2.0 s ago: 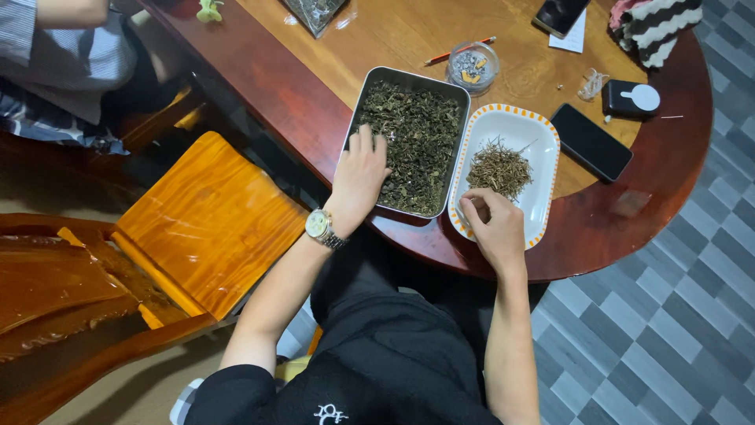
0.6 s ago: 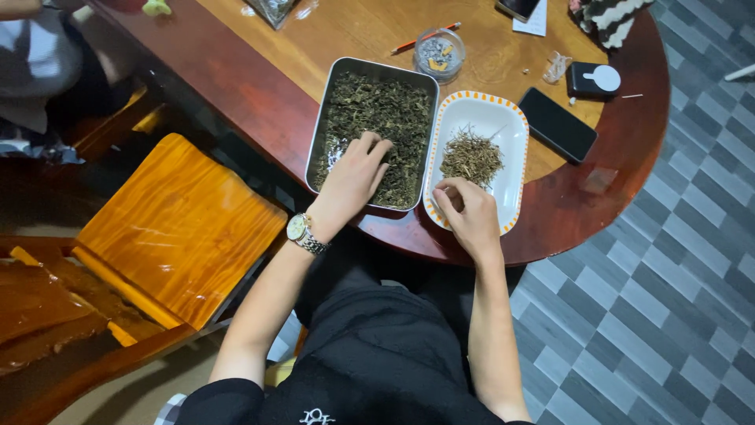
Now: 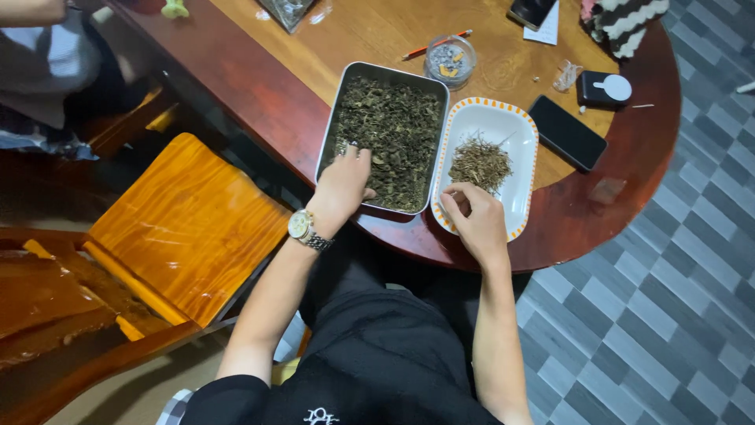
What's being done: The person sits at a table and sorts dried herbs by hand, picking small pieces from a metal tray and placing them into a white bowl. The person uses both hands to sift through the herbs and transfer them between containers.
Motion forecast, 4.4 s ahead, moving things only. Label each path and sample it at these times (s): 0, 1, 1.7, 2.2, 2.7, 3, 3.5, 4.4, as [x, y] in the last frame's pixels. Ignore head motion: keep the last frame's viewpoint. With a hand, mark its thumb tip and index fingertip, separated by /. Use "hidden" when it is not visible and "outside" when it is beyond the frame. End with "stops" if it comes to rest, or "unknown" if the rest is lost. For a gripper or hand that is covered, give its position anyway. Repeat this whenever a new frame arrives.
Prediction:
left hand: [371, 199]/[362, 163] [381, 169]/[386, 153] [414, 168]/[415, 154] [408, 195]/[407, 168] [355, 136]/[349, 138] [335, 144]/[330, 146] [331, 149]/[341, 153] [364, 156]/[363, 156]

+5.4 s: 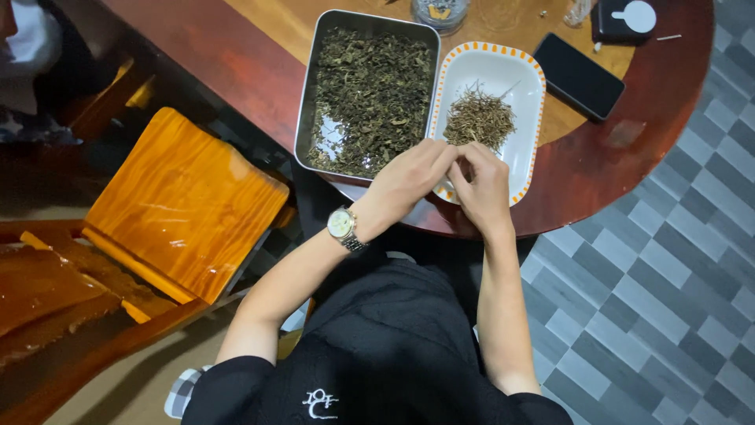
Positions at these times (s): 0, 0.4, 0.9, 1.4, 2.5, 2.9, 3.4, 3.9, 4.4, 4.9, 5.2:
left hand: [440, 158]/[446, 163] [429, 156]/[438, 158] [320, 121]/[322, 123] [325, 120]/[327, 124] [448, 159]/[456, 153] [371, 155]/[357, 129] [353, 158]/[347, 135] [345, 144]/[347, 129] [353, 137]/[356, 122] [349, 128]/[355, 111] [349, 117]/[343, 104]
right hand: [447, 159]/[449, 162] [448, 155]/[450, 161] [451, 156]/[452, 158] [454, 157]/[456, 153] [455, 151]/[456, 155] [457, 151]/[461, 149] [452, 153]/[456, 152] [451, 151]/[453, 152] [446, 156]/[448, 152] stops

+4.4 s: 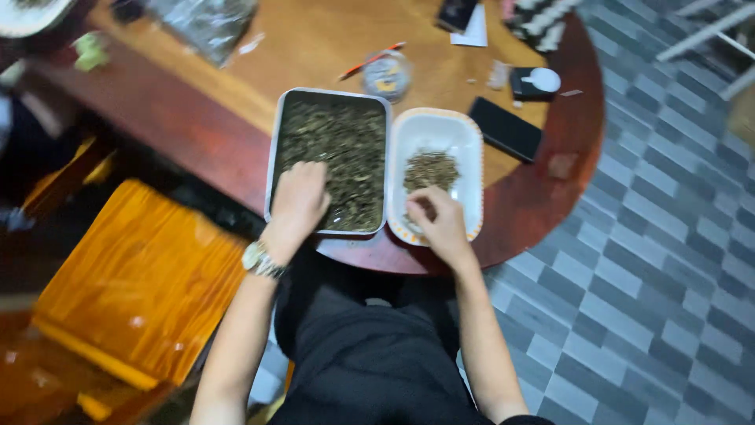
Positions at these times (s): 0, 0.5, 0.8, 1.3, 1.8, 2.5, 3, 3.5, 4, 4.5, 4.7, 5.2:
left hand: [321, 194]/[323, 181] [317, 188]/[321, 172] [317, 178]/[311, 168] [327, 178]/[321, 175] [323, 177]/[310, 196] [327, 158]/[321, 173] [311, 212]/[294, 189] [322, 176]/[323, 162] [358, 180]/[344, 140] [329, 154]/[325, 159] [375, 163]/[356, 117] [339, 159]/[361, 141]

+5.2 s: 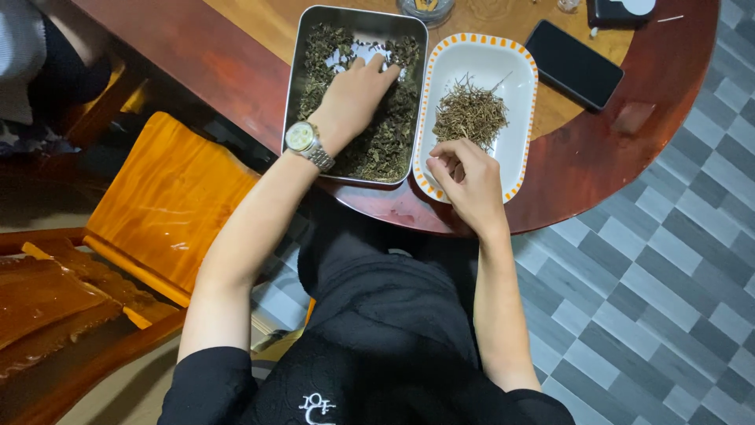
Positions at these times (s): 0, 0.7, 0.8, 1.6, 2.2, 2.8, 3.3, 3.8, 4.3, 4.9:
left hand: [365, 94]/[391, 73] [369, 158]/[370, 149] [369, 158]/[373, 149] [381, 144]/[392, 127] [382, 141]/[370, 86] [378, 152]/[388, 132] [363, 156]/[351, 148] [367, 145]/[355, 142] stops
right hand: [432, 161]/[432, 159] [430, 159]/[433, 155] [429, 158]/[433, 154] [427, 161]/[432, 155] [428, 163]/[428, 162] [428, 161]/[432, 157] [427, 160]/[432, 155] [396, 113]/[397, 106] [385, 82]/[394, 74] [378, 74]/[386, 79]

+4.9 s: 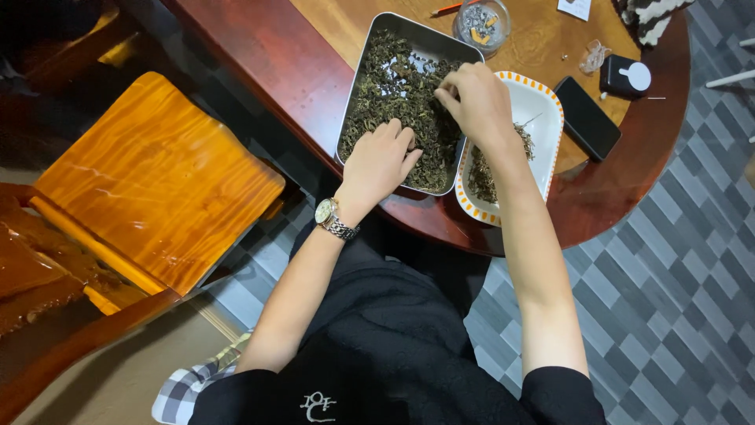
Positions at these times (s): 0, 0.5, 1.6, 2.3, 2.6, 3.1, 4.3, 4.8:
right hand: [438, 92]/[445, 98] [414, 88]/[415, 83] [388, 86]/[385, 85] [410, 93]/[408, 91] [461, 138]/[468, 139] [515, 191]/[520, 192] [421, 171]/[425, 123] [430, 143]/[428, 110]

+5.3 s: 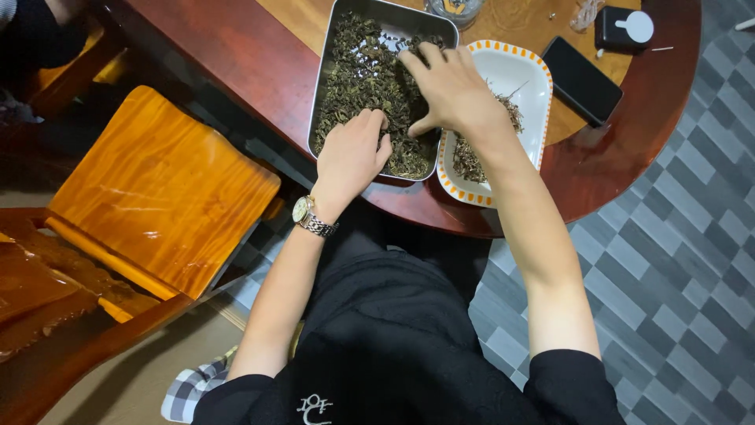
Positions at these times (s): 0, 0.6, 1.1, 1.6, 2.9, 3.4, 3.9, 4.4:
right hand: [410, 141]/[403, 53] [400, 75]/[383, 60] [390, 114]/[396, 87] [416, 73]/[410, 39] [404, 117]/[410, 101] [399, 111]/[406, 104] [397, 127]/[403, 121] [400, 137]/[404, 126]

